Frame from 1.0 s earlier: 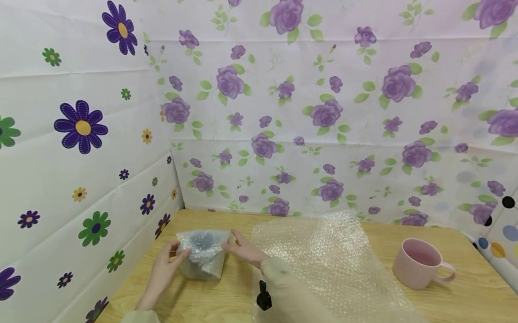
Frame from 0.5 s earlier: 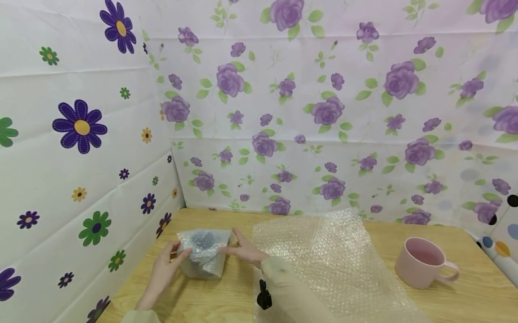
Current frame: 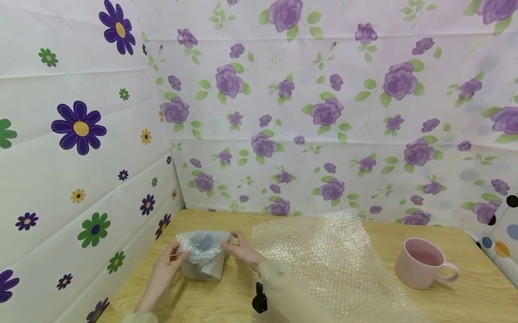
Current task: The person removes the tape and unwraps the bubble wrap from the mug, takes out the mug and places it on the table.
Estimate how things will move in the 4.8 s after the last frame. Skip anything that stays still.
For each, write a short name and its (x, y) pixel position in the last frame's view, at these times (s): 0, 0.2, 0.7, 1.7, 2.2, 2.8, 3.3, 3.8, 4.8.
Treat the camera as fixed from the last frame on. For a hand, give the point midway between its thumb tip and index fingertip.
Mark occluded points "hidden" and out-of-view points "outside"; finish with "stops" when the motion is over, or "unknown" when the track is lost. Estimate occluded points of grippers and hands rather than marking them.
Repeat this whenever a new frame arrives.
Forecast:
dark blue mug: (203, 251) (204, 252) (210, 251) (233, 243) (249, 243) (272, 246) (292, 250) (306, 253) (315, 263)
bubble wrap sheet: (203, 256) (204, 256) (210, 255) (234, 247) (250, 247) (273, 250) (293, 253) (307, 257) (317, 267)
left hand: (185, 244) (186, 244) (190, 242) (214, 231) (230, 231) (254, 233) (274, 234) (288, 239) (299, 249)
right hand: (226, 234) (225, 235) (228, 236) (253, 231) (268, 232) (291, 235) (311, 240) (326, 245) (336, 253)

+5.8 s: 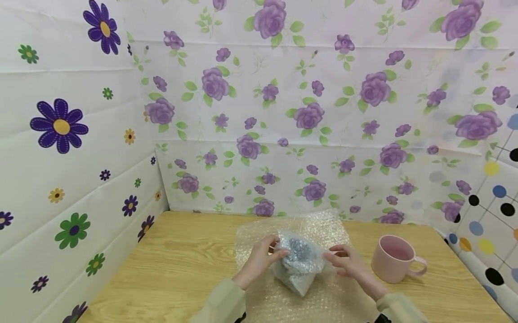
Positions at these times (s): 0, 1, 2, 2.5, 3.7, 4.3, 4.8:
left hand: (282, 245) (282, 245) (277, 242) (274, 255) (286, 271) stops
right hand: (323, 249) (311, 241) (305, 249) stops

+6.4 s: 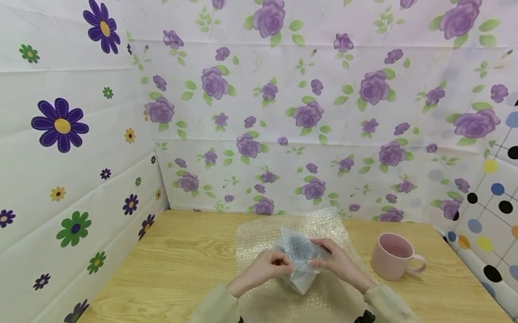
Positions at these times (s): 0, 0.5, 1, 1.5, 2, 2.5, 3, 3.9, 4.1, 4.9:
left hand: (289, 266) (290, 254) (288, 249) (282, 243) (285, 247) (289, 249) stops
right hand: (306, 247) (308, 244) (307, 248) (308, 247) (308, 247) (309, 245) (320, 233) (334, 231) (330, 235) (319, 240)

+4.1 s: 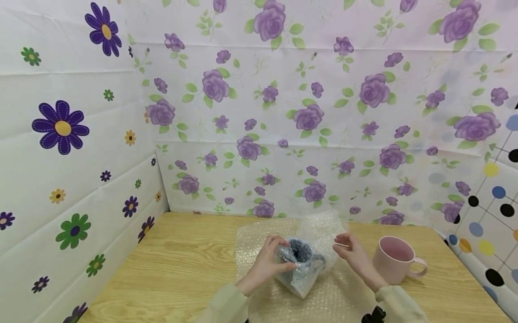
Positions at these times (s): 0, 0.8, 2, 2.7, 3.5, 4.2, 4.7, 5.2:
bubble wrap sheet: (306, 261) (305, 262) (301, 267) (300, 267) (296, 266) stops
left hand: (289, 253) (289, 253) (288, 251) (278, 241) (260, 237) (254, 234) (258, 241) (272, 238)
right hand: (330, 238) (319, 242) (304, 252) stops

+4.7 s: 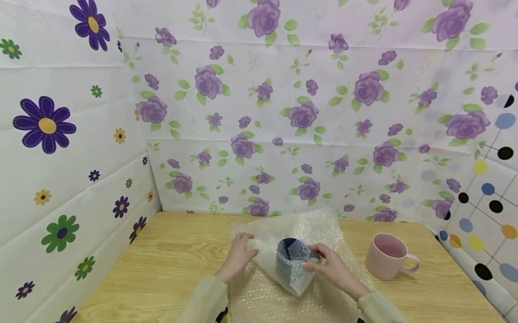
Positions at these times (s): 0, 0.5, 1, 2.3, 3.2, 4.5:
bubble wrap sheet: (291, 264) (291, 264) (293, 265) (297, 266) (304, 267) (304, 268)
left hand: (253, 241) (267, 237) (280, 247) stops
right hand: (300, 253) (300, 254) (300, 254) (314, 247) (341, 277) (350, 295)

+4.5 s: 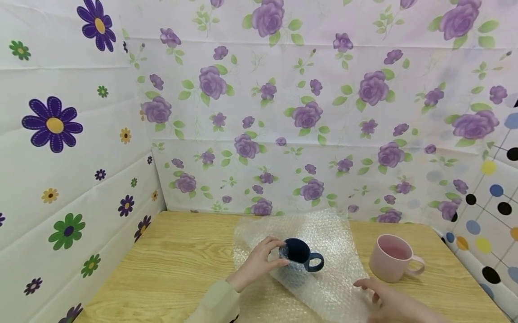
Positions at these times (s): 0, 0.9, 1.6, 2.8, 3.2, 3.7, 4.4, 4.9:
bubble wrap sheet: (308, 268) (306, 269) (306, 268) (302, 269) (302, 270) (297, 271) stops
right hand: (354, 297) (336, 262) (314, 246) (297, 246) stops

